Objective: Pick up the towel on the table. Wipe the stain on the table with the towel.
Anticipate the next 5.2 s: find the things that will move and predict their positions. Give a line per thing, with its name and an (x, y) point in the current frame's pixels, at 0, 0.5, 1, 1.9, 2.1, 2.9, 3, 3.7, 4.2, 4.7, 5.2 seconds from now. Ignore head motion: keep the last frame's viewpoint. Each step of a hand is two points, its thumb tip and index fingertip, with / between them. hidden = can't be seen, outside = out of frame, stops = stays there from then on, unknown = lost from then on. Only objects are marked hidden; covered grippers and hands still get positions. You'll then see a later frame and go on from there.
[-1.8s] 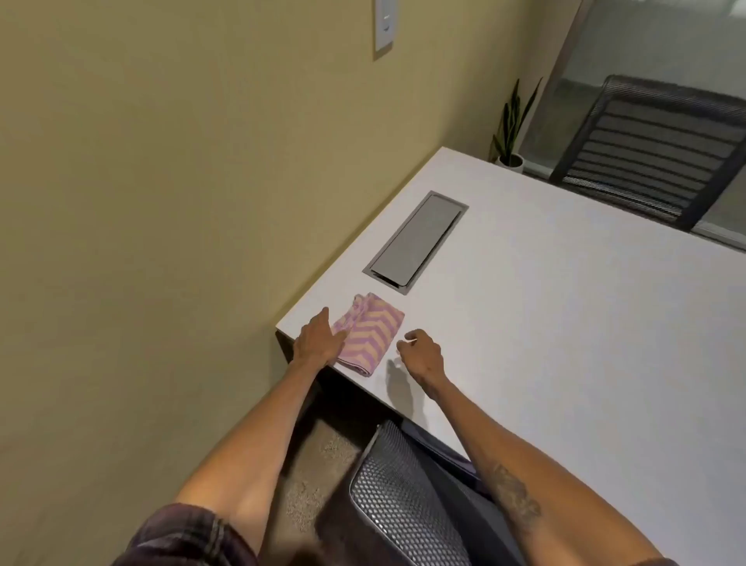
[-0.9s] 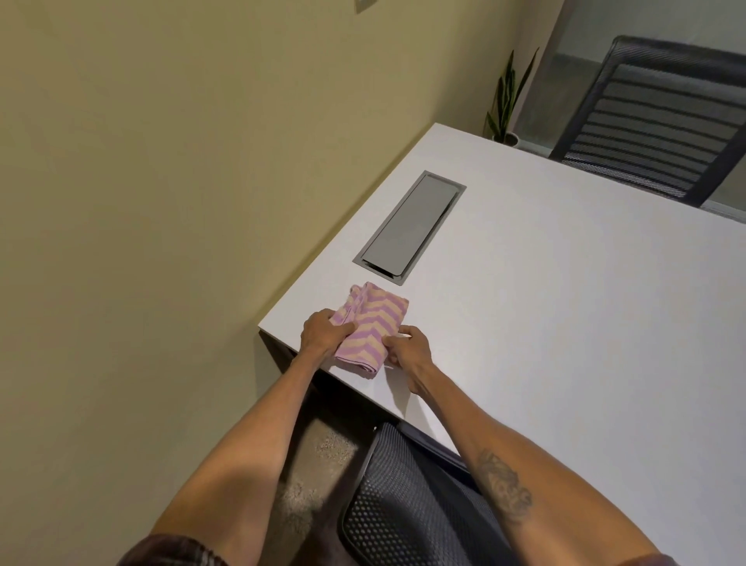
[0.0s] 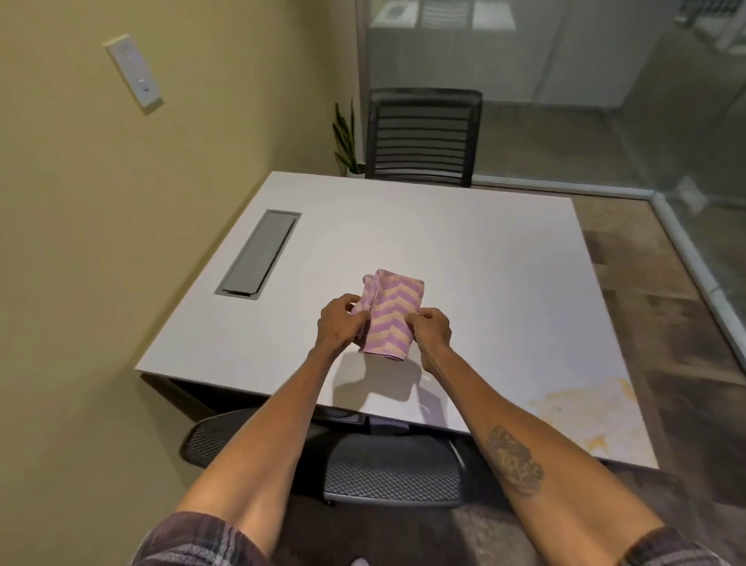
pink and yellow zigzag towel: (390, 314) (564, 372) (694, 411) (706, 407) (691, 389) (641, 381) (637, 381) (632, 381) (632, 396) (627, 405) (638, 425)
left hand: (369, 314)/(364, 307) (554, 381)/(527, 361) (706, 457)/(671, 423) (569, 397)/(558, 379) (538, 383)/(527, 360) (492, 382)/(493, 363) (490, 383)/(492, 363) (493, 385)/(494, 362) (491, 384)/(498, 361) (500, 383)/(498, 362) (499, 383)/(499, 363)
right hand: (410, 319)/(412, 317) (581, 371)/(594, 365) (668, 399)/(658, 410) (707, 425)/(705, 427) (690, 406)/(693, 408) (638, 389)/(646, 393) (626, 389)/(640, 389) (612, 381)/(617, 360) (616, 398)/(621, 374) (615, 404)/(619, 380) (621, 417)/(632, 395)

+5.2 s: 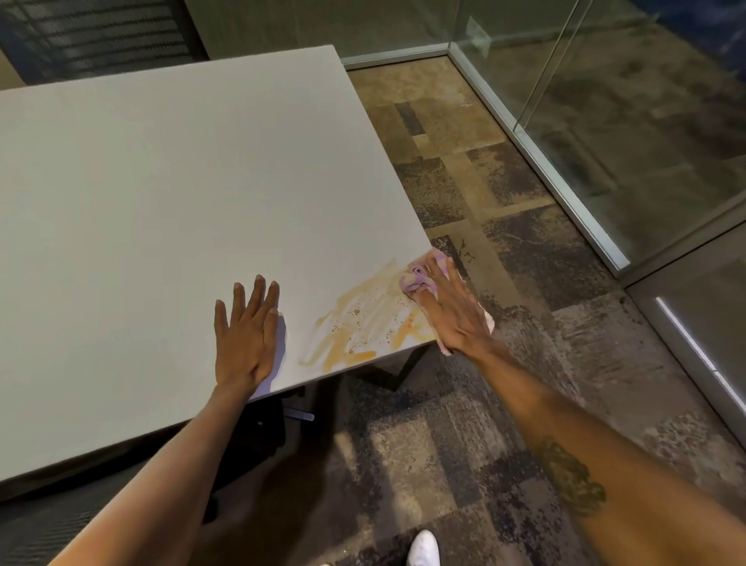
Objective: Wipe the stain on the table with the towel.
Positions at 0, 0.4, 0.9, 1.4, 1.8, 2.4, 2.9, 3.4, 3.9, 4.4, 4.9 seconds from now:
pink and yellow zigzag towel: (436, 289) (449, 310) (431, 289) (425, 316) (419, 293) (379, 305) (391, 297) (356, 338) (367, 331) (326, 363) (347, 364)
right hand: (419, 288)/(428, 256) (420, 289)/(445, 265) (403, 287)/(415, 250) (400, 296)/(432, 273) (382, 274)/(403, 247) (346, 304)/(346, 270) (357, 289)/(359, 257) (326, 350)/(313, 315) (335, 331)/(329, 297) (292, 384)/(280, 350) (333, 393)/(311, 383)

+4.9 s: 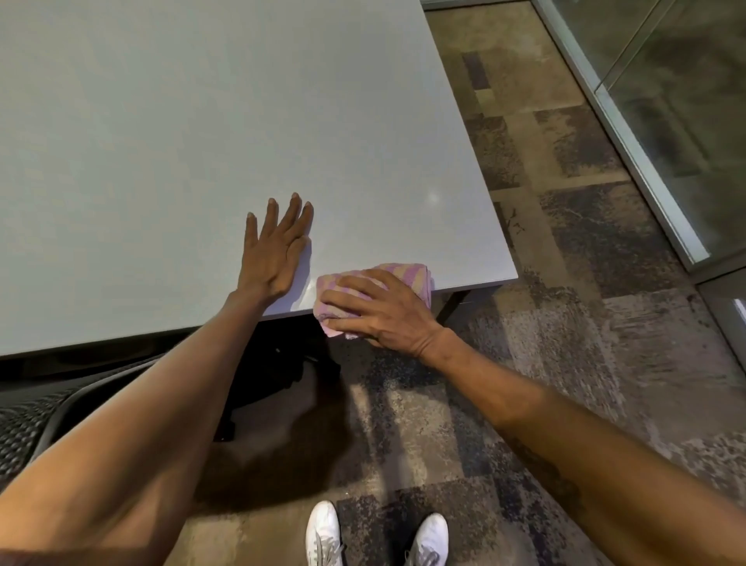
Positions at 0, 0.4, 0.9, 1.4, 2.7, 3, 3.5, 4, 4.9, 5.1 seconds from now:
pink and yellow zigzag towel: (373, 298) (449, 285) (397, 293) (396, 292) (563, 321) (549, 300) (514, 251) (495, 199) (510, 258) (513, 277)
left hand: (299, 236)/(304, 205) (301, 237)/(304, 208) (301, 236)/(304, 205) (303, 235)/(306, 207) (302, 227)/(306, 209) (303, 218)/(307, 203) stops
right hand: (355, 326)/(333, 312) (422, 308)/(398, 295) (370, 324)/(350, 308) (379, 315)/(359, 307) (559, 291)/(556, 276) (534, 269)/(525, 266) (498, 225)/(499, 219) (486, 173)/(480, 173) (498, 229)/(501, 224) (505, 245)/(510, 241)

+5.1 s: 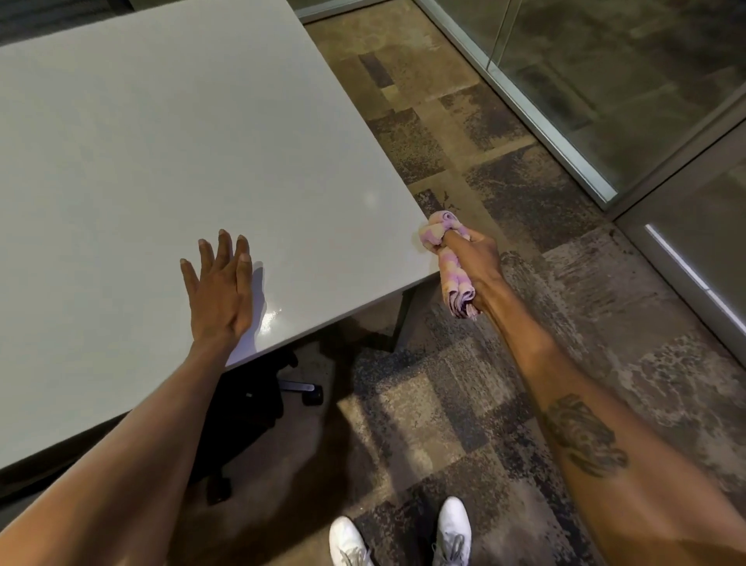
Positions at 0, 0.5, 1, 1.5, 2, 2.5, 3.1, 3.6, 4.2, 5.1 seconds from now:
pink and yellow zigzag towel: (450, 264) (425, 296) (355, 339) (396, 277) (389, 247) (384, 194) (322, 207) (363, 247) (305, 251) (337, 271)
left hand: (240, 258)/(237, 240) (238, 261)/(235, 241) (237, 261)/(236, 242) (240, 260)/(237, 244) (240, 259)/(237, 243) (239, 262)/(236, 240) (235, 263)/(238, 240) (233, 268)/(232, 244) (231, 266)/(236, 242) (227, 310)/(214, 281)
right hand: (435, 237)/(438, 231) (435, 275)/(437, 264) (359, 317)/(363, 301) (409, 239)/(401, 253) (373, 262)/(399, 227) (369, 197)/(383, 167) (310, 215)/(300, 180) (374, 259)/(347, 229) (294, 256)/(282, 233) (321, 272)/(308, 248)

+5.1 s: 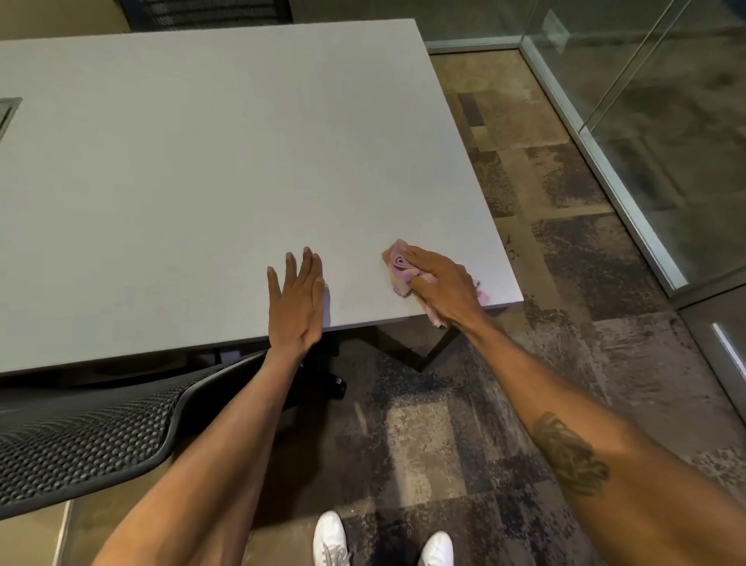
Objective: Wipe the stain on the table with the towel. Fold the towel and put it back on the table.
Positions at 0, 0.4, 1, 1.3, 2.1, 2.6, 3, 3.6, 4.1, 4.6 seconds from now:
pink and yellow zigzag towel: (420, 278) (360, 310) (376, 331) (374, 300) (313, 239) (213, 251) (80, 211) outside outside outside
left hand: (319, 284)/(313, 257) (313, 289)/(306, 262) (316, 306)/(313, 279) (344, 263)/(342, 264) (360, 220)/(298, 193) (181, 231)/(174, 215) outside/(8, 187) outside outside outside
right hand: (407, 275)/(400, 251) (350, 319)/(335, 297) (376, 313)/(373, 281) (383, 267)/(383, 249) (368, 173)/(334, 170) (285, 206)/(289, 165) (127, 185)/(140, 182) outside outside outside

